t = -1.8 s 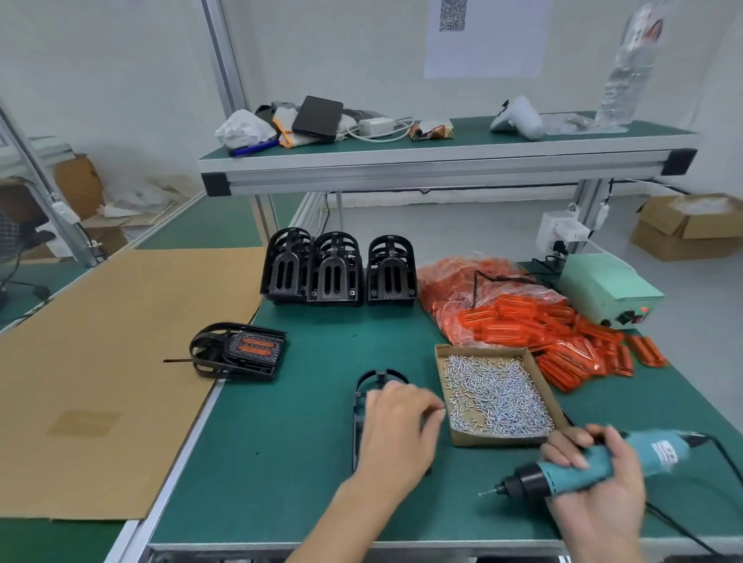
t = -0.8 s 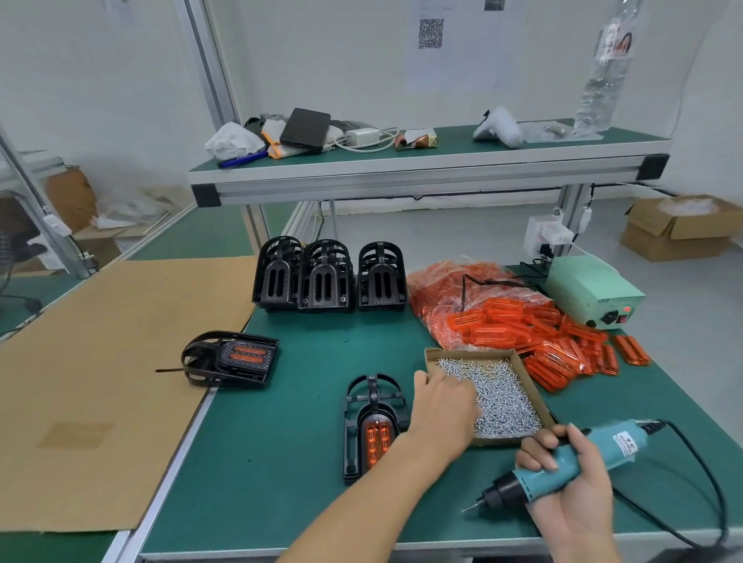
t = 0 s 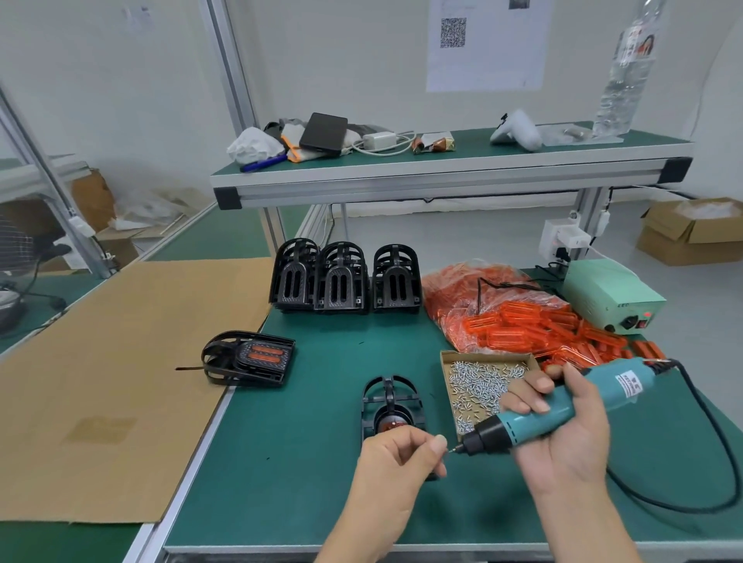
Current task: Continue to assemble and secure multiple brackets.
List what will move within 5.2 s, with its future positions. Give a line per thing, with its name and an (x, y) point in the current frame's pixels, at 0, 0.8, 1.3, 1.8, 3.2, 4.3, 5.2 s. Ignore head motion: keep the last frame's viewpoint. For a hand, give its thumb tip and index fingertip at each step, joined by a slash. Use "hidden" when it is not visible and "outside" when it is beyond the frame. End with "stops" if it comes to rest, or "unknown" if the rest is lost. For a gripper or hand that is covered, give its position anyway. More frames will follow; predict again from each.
teal electric screwdriver: (557, 407) (527, 399) (448, 348) (416, 372) (393, 380) (592, 471) (583, 471)
black bracket with orange reflector: (392, 418) (392, 418) (392, 418) (392, 418) (392, 418) (386, 422) (344, 411)
small silver screw: (447, 452) (422, 457) (390, 435) hidden hidden hidden hidden
left hand: (441, 442)/(445, 463) (415, 445)/(417, 476) (388, 443)/(396, 443) (404, 469)/(402, 461) (401, 473)/(396, 466) (445, 430)/(411, 392) (329, 386)/(322, 382)
right hand: (557, 363)/(553, 374) (517, 360)/(512, 371) (418, 320)/(426, 331) (385, 357)/(387, 374) (356, 383)/(364, 399) (599, 431)/(587, 442) (581, 420)/(575, 436)

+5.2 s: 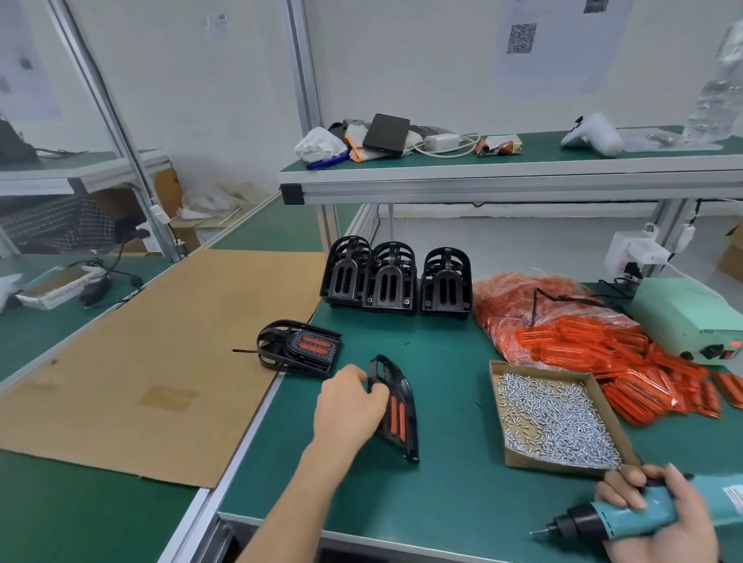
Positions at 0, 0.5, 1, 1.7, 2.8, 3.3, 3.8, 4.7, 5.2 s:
black bracket with orange reflector: (395, 409) hidden hidden hidden (300, 334) stops
black plastic bracket: (390, 277) (390, 277) (390, 277) (390, 277) (390, 277) hidden hidden (452, 454) (458, 450)

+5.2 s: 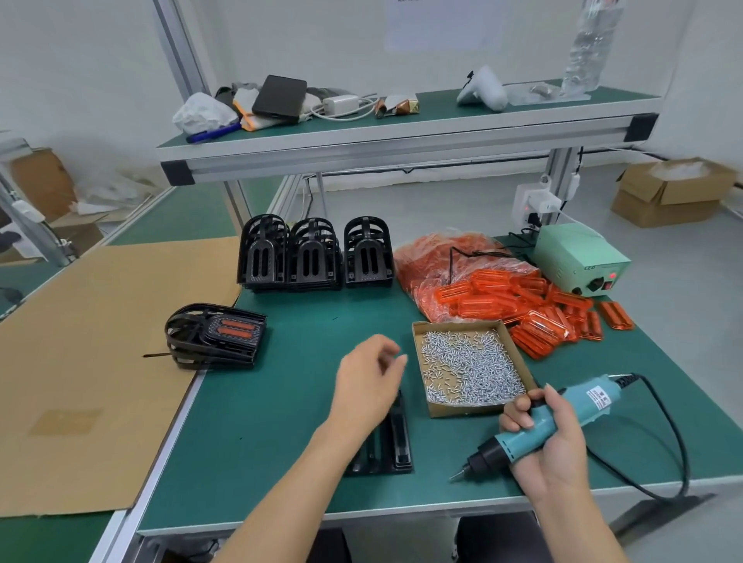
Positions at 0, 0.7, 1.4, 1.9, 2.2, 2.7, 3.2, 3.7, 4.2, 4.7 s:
teal electric screwdriver: (543, 426) (549, 424) (543, 425) (545, 428) (546, 428) (545, 426) (545, 427) (545, 428) (544, 427) (524, 375)
orange plastic reflector: hidden hidden (504, 328) (360, 435) (366, 439) (368, 437) (364, 437) stops
left hand: (402, 359)/(401, 356) (540, 356)/(535, 335) (498, 343)/(501, 335) (358, 449)/(365, 436) (368, 462)/(374, 450) (373, 459)/(381, 451) (420, 394)/(419, 398) (454, 383)/(454, 387) (452, 366)/(458, 371) (402, 413)/(399, 411)
right hand: (537, 385)/(535, 398) (537, 387)/(533, 399) (537, 385)/(533, 398) (538, 389)/(536, 401) (539, 388)/(536, 401) (537, 387)/(535, 400) (540, 388)/(536, 400) (539, 388)/(535, 400) (540, 386)/(537, 399) (523, 333)/(518, 349)

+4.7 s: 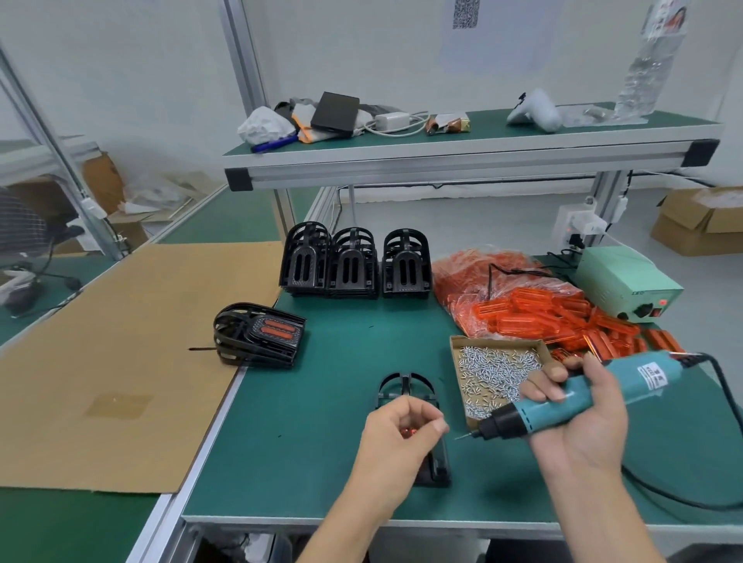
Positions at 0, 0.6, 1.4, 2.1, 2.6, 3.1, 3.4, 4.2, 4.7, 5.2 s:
teal electric screwdriver: (576, 396) (560, 392) (549, 387) (500, 324) (439, 345) (425, 341) (414, 340) (418, 348) (417, 341) (569, 388)
small silver screw: (447, 428) (448, 432) (441, 431) (412, 401) hidden hidden hidden hidden hidden hidden
left hand: (446, 424)/(443, 422) (440, 421)/(443, 436) (434, 428)/(430, 444) (406, 404)/(409, 404) (411, 418)/(409, 417) (412, 417)/(407, 415) (408, 421)/(405, 416) (407, 425)/(405, 416) (410, 425)/(410, 416) (416, 402)/(411, 399)
right hand: (576, 353)/(571, 369) (559, 350)/(554, 365) (545, 345)/(541, 362) (473, 289)/(473, 306) (410, 324)/(412, 342) (396, 326)/(401, 349) (383, 329)/(388, 353) (385, 337)/(390, 353) (385, 331)/(389, 353) (565, 351)/(564, 363)

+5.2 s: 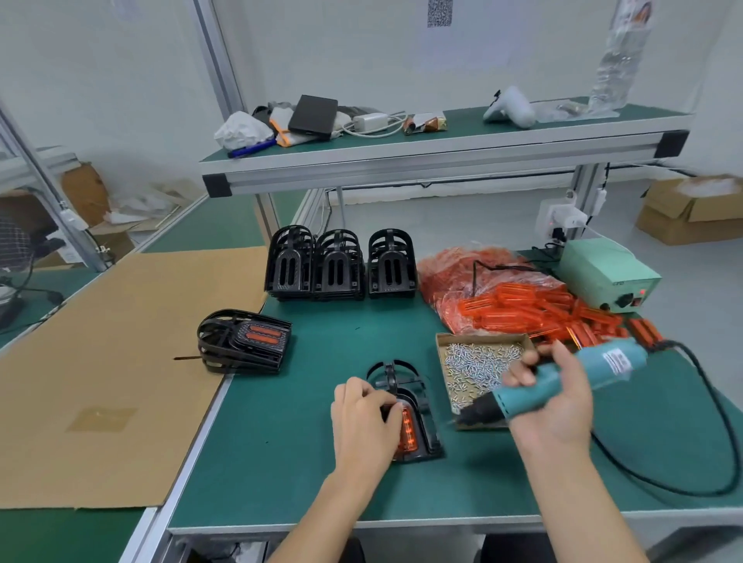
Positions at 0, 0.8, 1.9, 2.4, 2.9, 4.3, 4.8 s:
teal electric screwdriver: (550, 381) (568, 449) (509, 352) (509, 353) (508, 349) (443, 362) (425, 360)
left hand: (403, 401)/(398, 398) (475, 396)/(476, 397) (406, 417)/(407, 431) (404, 410)/(405, 423) (405, 410)/(410, 422) (409, 444)/(406, 441) (410, 440)/(407, 439)
right hand: (545, 343)/(544, 356) (569, 406)/(560, 418) (503, 310)/(499, 325) (501, 312)/(497, 327) (497, 310)/(492, 325) (409, 342)/(412, 358) (392, 340)/(395, 361)

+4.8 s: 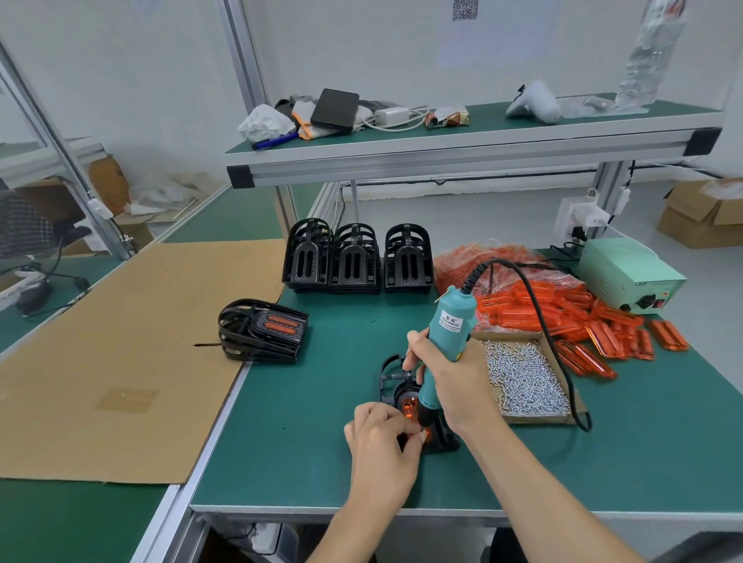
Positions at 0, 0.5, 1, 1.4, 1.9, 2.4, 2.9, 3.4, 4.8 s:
teal electric screwdriver: (443, 352) (420, 356) (428, 353) (426, 354) (541, 378) (570, 440) stops
black plastic bracket: (414, 403) (414, 403) (414, 403) (414, 403) (414, 403) (414, 393) (396, 365) (349, 397) (256, 301)
orange plastic reflector: (414, 418) (414, 418) (414, 418) (414, 418) (414, 418) (390, 414) (367, 411) (346, 408) (270, 304)
left hand: (424, 432)/(421, 431) (421, 436)/(418, 433) (421, 436)/(419, 430) (421, 437)/(420, 431) (420, 438)/(421, 441) (472, 419)/(428, 394) (416, 389)/(390, 376) (329, 380)/(304, 408) (249, 331)/(253, 333)
right hand: (411, 332)/(413, 352) (385, 345)/(391, 365) (394, 342)/(395, 368) (390, 347)/(394, 364) (535, 342)/(535, 354) (578, 402)/(570, 414) (578, 403)/(568, 415) (576, 402)/(567, 413) (568, 397)/(559, 411)

